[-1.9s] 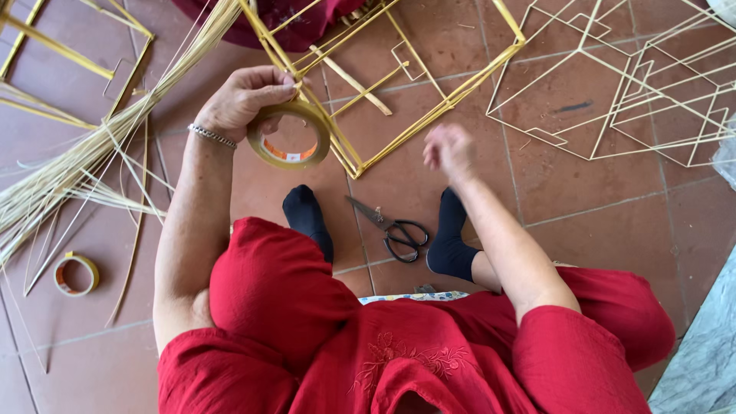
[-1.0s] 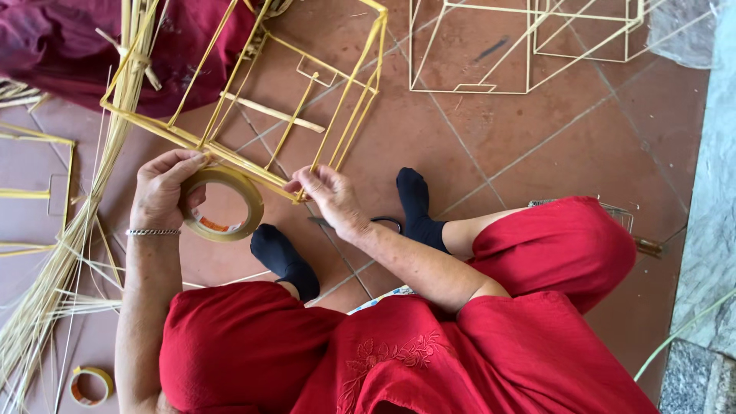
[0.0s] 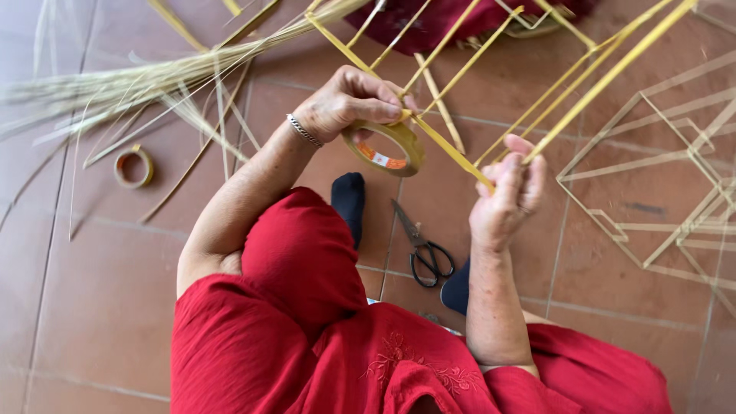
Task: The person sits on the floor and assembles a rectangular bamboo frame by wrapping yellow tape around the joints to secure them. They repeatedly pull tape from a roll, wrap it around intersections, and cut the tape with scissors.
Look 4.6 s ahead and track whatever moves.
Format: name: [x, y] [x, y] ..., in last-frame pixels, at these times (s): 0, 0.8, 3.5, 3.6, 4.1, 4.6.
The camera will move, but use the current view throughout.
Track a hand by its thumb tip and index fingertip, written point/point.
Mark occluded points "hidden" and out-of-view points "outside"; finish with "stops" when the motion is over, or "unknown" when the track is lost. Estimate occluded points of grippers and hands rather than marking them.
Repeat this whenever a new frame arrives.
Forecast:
yellow tape roll: [383, 145] [209, 236] [334, 48] [324, 41] [306, 42] [340, 58]
yellow-taped bamboo frame: [506, 58] [79, 184] [172, 72] stops
pale bamboo frame: [650, 178] [650, 178] hidden [539, 92] [464, 67] [448, 73]
left hand: [394, 113]/[396, 115] [183, 233]/[187, 230] [340, 3]/[338, 5] outside/[324, 1] outside [340, 13]/[342, 13]
right hand: [517, 157]/[511, 145] [254, 136]/[243, 140] unknown

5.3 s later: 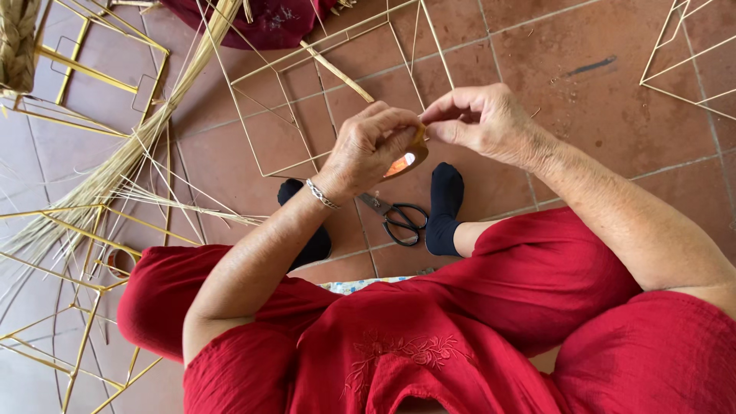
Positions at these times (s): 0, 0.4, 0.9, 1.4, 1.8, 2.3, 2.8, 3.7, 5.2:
yellow tape roll: [401, 155] [419, 153] [419, 153] [407, 170] [399, 160] [427, 150] [456, 135] [372, 178] [458, 152]
pale bamboo frame: [333, 80] [328, 88] [331, 89] [332, 88] [333, 88] [336, 87] [341, 81] [402, 58] [409, 81]
left hand: [414, 133]/[419, 123] [427, 147]/[434, 133] [434, 150]/[435, 127] [416, 174]/[415, 166] [409, 160]/[406, 159] [444, 143]/[435, 145] [491, 115]/[463, 120] [344, 164]/[354, 166] [468, 154]/[464, 152]
right hand: [435, 127]/[426, 117] [445, 141]/[440, 136] [445, 146]/[440, 143] [465, 110]/[471, 112] [460, 105]/[461, 107] [506, 95]/[500, 97] [512, 128]/[505, 130] [436, 126]/[435, 128] [563, 75]/[562, 75]

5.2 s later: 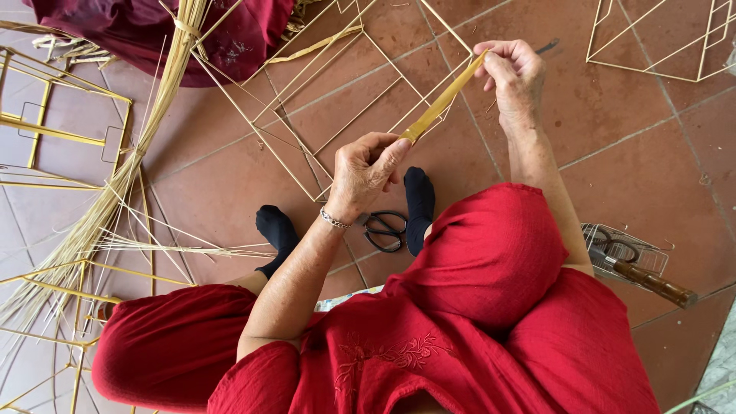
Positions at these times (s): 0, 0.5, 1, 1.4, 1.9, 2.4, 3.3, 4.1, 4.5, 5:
yellow tape roll: [397, 146] [391, 146] [368, 177] [308, 230] [278, 219] [293, 217] [286, 226] [353, 192] [384, 171] [380, 177]
pale bamboo frame: [345, 86] [348, 90] [346, 92] [361, 105] [357, 106] [338, 103] [292, 104] [285, 94] [293, 99] [299, 111]
left hand: [405, 146]/[405, 145] [395, 150]/[397, 149] [370, 184]/[372, 172] [321, 215]/[316, 216] [309, 196]/[292, 206] [319, 203]/[312, 197] [338, 204]/[329, 207] [391, 161]/[381, 158] [402, 160]/[387, 121] [389, 208]/[371, 171]
right hand: [490, 54]/[489, 54] [482, 55]/[483, 58] [475, 57]/[493, 51] [482, 52]/[498, 50] [483, 51]/[498, 48] [461, 70]/[454, 69] [374, 117]/[380, 117] [381, 113]/[383, 114] [410, 112]/[410, 112] [396, 131]/[400, 142]

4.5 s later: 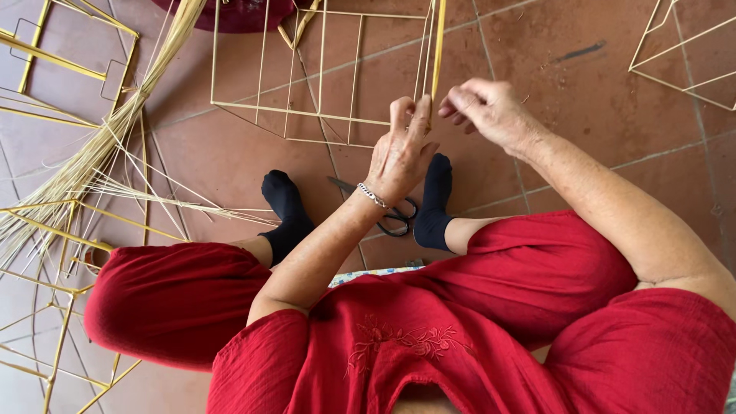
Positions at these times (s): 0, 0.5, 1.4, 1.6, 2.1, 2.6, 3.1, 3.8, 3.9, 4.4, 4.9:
yellow tape roll: [412, 155] [405, 160] [403, 133] [408, 122] [279, 122] [237, 122] [233, 123] hidden hidden hidden hidden
pale bamboo frame: [328, 58] [328, 72] [359, 52] [369, 43] [382, 47] [378, 49] [380, 48] [368, 51] [369, 50] [395, 50] [411, 47]
left hand: [431, 146]/[426, 101] [408, 194]/[398, 152] [418, 145]/[403, 131] [410, 119]/[402, 122] [268, 101]/[270, 111] [274, 103]/[252, 114] [272, 104]/[253, 107] [285, 117]/[280, 113] [285, 117]/[279, 116] [321, 117]/[312, 116] [350, 121]/[344, 123]
right hand: [450, 95]/[449, 95] [430, 114]/[430, 126] [469, 106]/[468, 95] [483, 88]/[488, 85] [499, 80]/[504, 79] [499, 74]/[505, 77] [497, 81]/[504, 82] [397, 106]/[399, 87] [388, 104]/[401, 92] [501, 78]/[519, 71] [424, 92]/[436, 89]

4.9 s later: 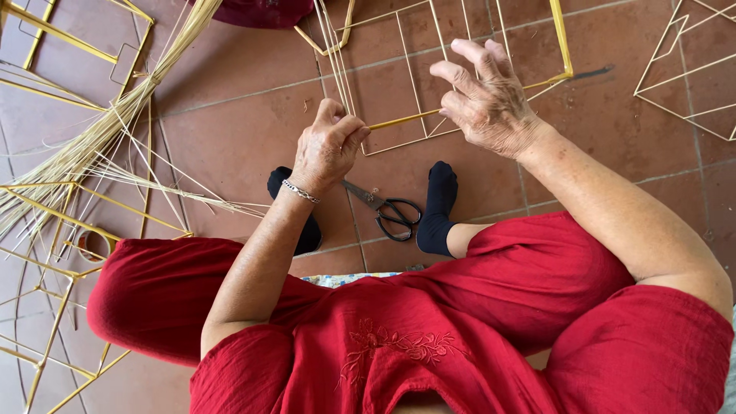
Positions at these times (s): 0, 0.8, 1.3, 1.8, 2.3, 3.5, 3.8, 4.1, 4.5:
yellow tape roll: hidden [343, 151] [354, 160] [382, 106] [496, 104] [314, 101] [310, 91] [294, 88] [298, 82]
pale bamboo frame: [437, 63] [438, 55] [443, 54] [478, 36] [465, 37] [478, 53] [484, 53] [484, 49] [477, 46]
left hand: [367, 130]/[361, 131] [349, 171]/[331, 124] [356, 155]/[350, 149] [360, 126]/[373, 130] [478, 86]/[485, 96] [356, 92]/[310, 86] [359, 85]/[342, 73] [358, 89]/[353, 87] [369, 88]/[359, 88]
right hand: [445, 108]/[457, 106] [368, 133]/[376, 128] [369, 130]/[385, 129] [495, 22]/[500, 40] [579, 83]/[585, 98] [578, 99]/[585, 104] [580, 97]/[597, 88] [571, 89]/[583, 81] [489, 95]/[515, 94]

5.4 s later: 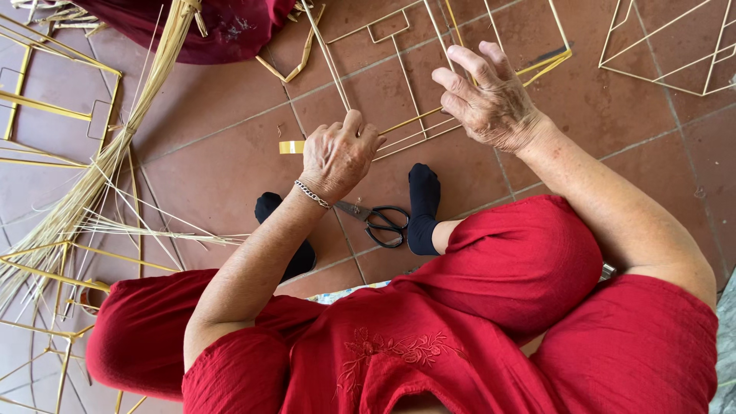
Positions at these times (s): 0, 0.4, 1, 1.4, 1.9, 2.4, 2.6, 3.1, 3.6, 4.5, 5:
yellow tape roll: [306, 147] [312, 149] [341, 157] [345, 165] [373, 155] [431, 77] [451, 98] [395, 105] [288, 122] [260, 114] [264, 106]
pale bamboo frame: [431, 63] [439, 64] [438, 61] [439, 60] [443, 46] [395, 24] [410, 27] [408, 41] [421, 59] [421, 58] [417, 52]
left hand: [380, 142]/[367, 140] [379, 142]/[370, 138] [358, 161]/[340, 105] [323, 171]/[335, 175] [356, 147]/[366, 160] [404, 76]/[419, 76] [435, 82]/[451, 88] [393, 80]/[389, 98] [311, 104]/[282, 111] [331, 107]/[318, 101] [334, 103]/[326, 99]
right hand: [450, 101]/[456, 99] [432, 116]/[440, 111] [377, 139]/[377, 134] [372, 138]/[382, 134] [386, 102]/[398, 104] [527, 27]/[530, 35] [529, 64]/[528, 70] [521, 77]/[528, 73] [528, 78]/[537, 75] [456, 98]/[458, 80] [515, 65]/[529, 57]

